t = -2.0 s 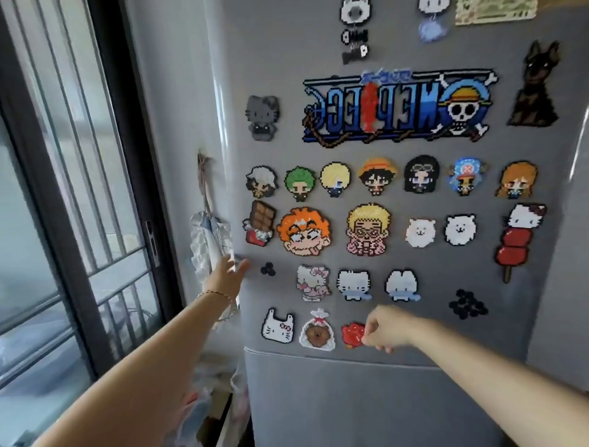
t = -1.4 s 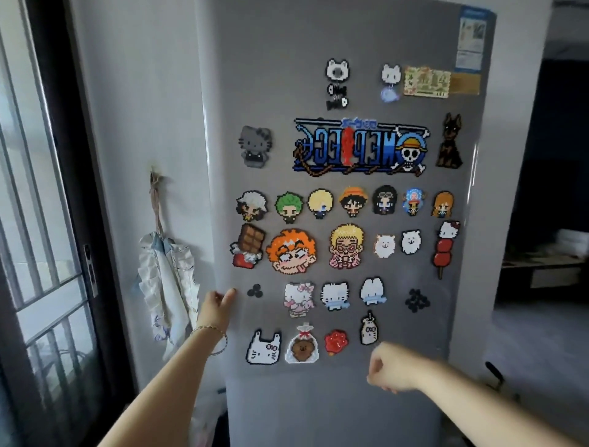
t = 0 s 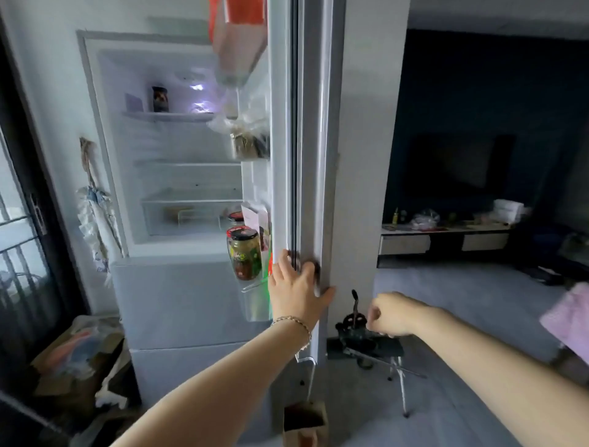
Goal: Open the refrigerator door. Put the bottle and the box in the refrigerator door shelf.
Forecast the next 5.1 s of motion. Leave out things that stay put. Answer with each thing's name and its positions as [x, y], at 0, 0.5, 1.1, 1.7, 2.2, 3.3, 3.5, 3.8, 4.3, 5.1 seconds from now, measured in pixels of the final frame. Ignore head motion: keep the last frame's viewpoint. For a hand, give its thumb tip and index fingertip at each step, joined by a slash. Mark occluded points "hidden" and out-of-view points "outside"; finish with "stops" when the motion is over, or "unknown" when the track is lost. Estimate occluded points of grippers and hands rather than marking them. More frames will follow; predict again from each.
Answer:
grey upper refrigerator door: [285, 157] [306, 182] stops
left hand: [338, 318]/[310, 297] [304, 300]/[299, 297] outside unknown
right hand: [367, 324]/[377, 336] [367, 351]/[379, 361] outside unknown

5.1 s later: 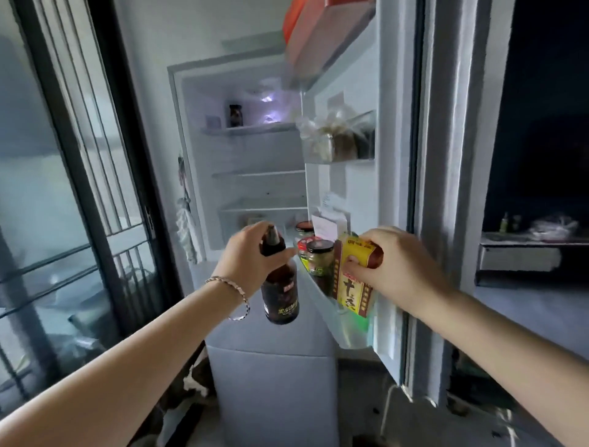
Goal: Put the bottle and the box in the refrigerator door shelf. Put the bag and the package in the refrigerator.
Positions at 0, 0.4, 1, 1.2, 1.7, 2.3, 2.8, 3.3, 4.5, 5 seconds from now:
dark sauce bottle with nozzle: [279, 284] [313, 245] [318, 257] [324, 254] [333, 268] [340, 264] [337, 264] [344, 245] hidden hidden
yellow spice box: [356, 277] [330, 247] [332, 260] [335, 275] [347, 289] [355, 288] [364, 288] [376, 266] hidden hidden
left hand: [296, 247]/[278, 240] [329, 227]/[322, 219] [328, 256]/[329, 229] [330, 267]/[331, 247] [354, 246]/[348, 231] [357, 253]/[352, 242] [354, 251]/[346, 239] [289, 280]/[290, 283] unknown
right hand: [342, 263]/[353, 255] [326, 238]/[339, 231] [330, 248]/[346, 243] [332, 262]/[345, 259] [345, 276]/[352, 250] [354, 275]/[359, 246] [358, 283]/[363, 249] [291, 267]/[295, 261] unknown

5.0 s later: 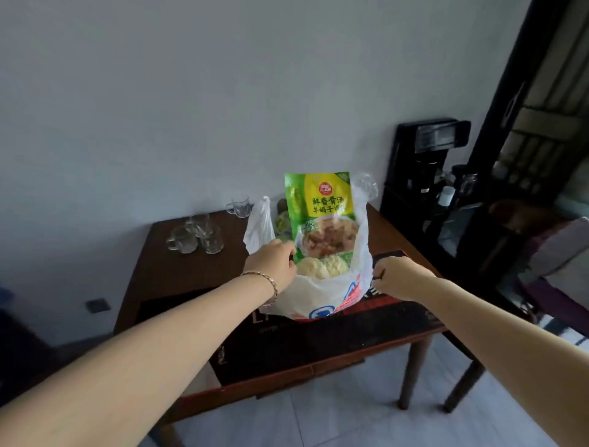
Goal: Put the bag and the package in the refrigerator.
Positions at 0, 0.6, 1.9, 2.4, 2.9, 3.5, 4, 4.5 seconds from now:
green and yellow seasoning pouch: [322, 219] [320, 218] [417, 248] [396, 244] [413, 255] [574, 274] outside hidden
plastic-wrapped cauliflower: [322, 267] [322, 267] [322, 267] [328, 270] [323, 254] [431, 195] outside hidden
left hand: [290, 256]/[293, 250] [263, 236]/[266, 209] [325, 278]/[324, 269] [315, 276]/[324, 251] [320, 256]/[318, 250] [465, 203]/[439, 168] outside unknown
right hand: [372, 278]/[373, 271] [329, 214]/[338, 211] [426, 248]/[432, 256] [406, 246]/[413, 254] [423, 255]/[427, 263] [583, 273]/outside unknown

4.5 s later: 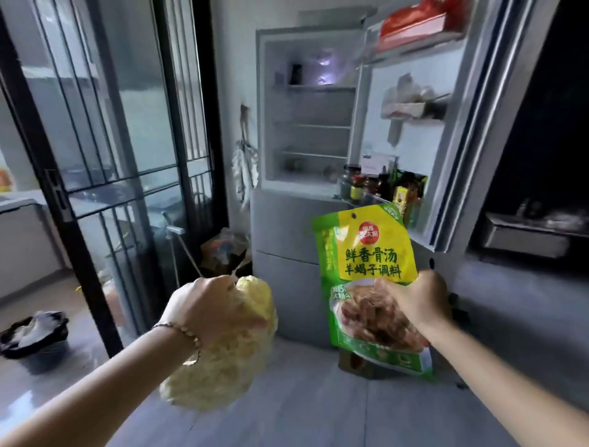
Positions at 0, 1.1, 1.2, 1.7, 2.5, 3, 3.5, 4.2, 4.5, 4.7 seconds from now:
yellow spice box: [402, 200] [402, 200] [402, 200] [402, 200] [396, 191] [400, 196] [389, 180] hidden hidden hidden
green and yellow seasoning pouch: [373, 288] [404, 143] [398, 145] [402, 161] [403, 165] [403, 165] [403, 165] hidden hidden hidden
plastic-wrapped cauliflower: [224, 348] [347, 211] [347, 212] [344, 218] [345, 223] [345, 225] [322, 194] [291, 159] [312, 152] [318, 152]
left hand: [271, 318]/[237, 300] [374, 203]/[376, 184] [372, 205]/[376, 188] [368, 213]/[376, 190] [370, 217]/[376, 187] [370, 218]/[376, 187] [334, 181]/[329, 163] [291, 141]/[292, 137] [307, 139]/[307, 132] [311, 153]/[311, 134]
right hand: [374, 277]/[402, 299] [414, 149]/[419, 154] [407, 151]/[409, 157] [405, 165]/[411, 172] [398, 181]/[410, 171] [403, 191]/[408, 181] [332, 194]/[342, 175] [294, 151]/[303, 151] [316, 140]/[321, 148] [323, 140]/[327, 152]

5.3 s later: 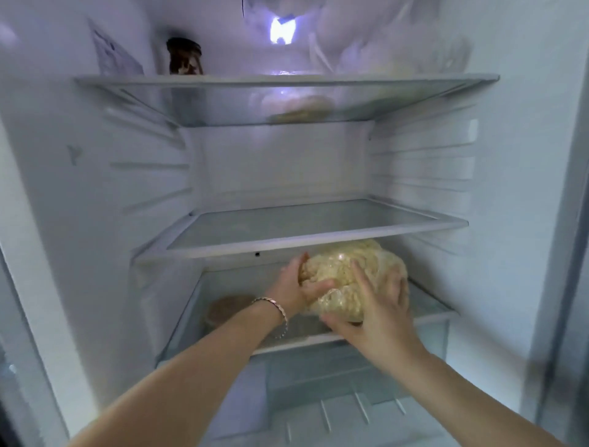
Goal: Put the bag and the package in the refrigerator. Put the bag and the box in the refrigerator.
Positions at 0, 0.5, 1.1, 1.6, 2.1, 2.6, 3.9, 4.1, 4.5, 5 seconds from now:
plastic-wrapped cauliflower: [352, 279] [339, 261] [345, 262] stops
left hand: [336, 282]/[311, 254] [293, 320]/[284, 301] [283, 318]/[276, 311] outside unknown
right hand: [320, 310]/[357, 249] [327, 277]/[348, 239] [333, 307]/[338, 298] outside unknown

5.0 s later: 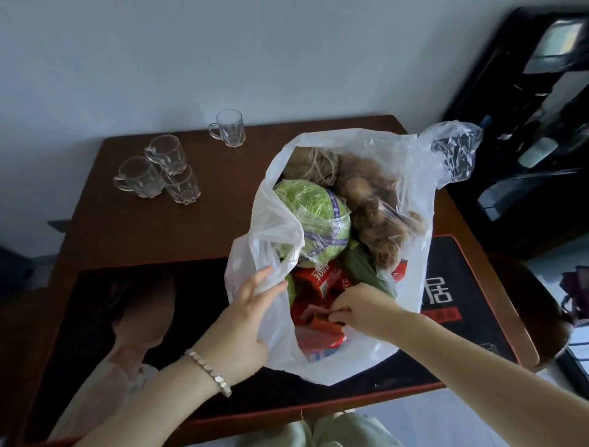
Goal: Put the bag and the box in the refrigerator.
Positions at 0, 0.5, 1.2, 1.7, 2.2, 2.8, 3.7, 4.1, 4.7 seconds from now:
small orange box in pink packaging: [320, 334] [385, 254] [353, 226] [347, 227] [353, 196] hidden hidden hidden hidden
clear bag of mushrooms: [379, 210] [379, 210] [379, 210] [381, 211] [433, 189] hidden hidden hidden hidden
left hand: [261, 325]/[294, 270] [385, 260]/[316, 185] [367, 236]/[346, 228] [366, 234]/[340, 229] [366, 213]/[338, 217] unknown
right hand: [325, 312]/[326, 314] [405, 251]/[373, 240] [403, 174]/[441, 112] [377, 165]/[388, 185] [471, 138]/[463, 147] unknown

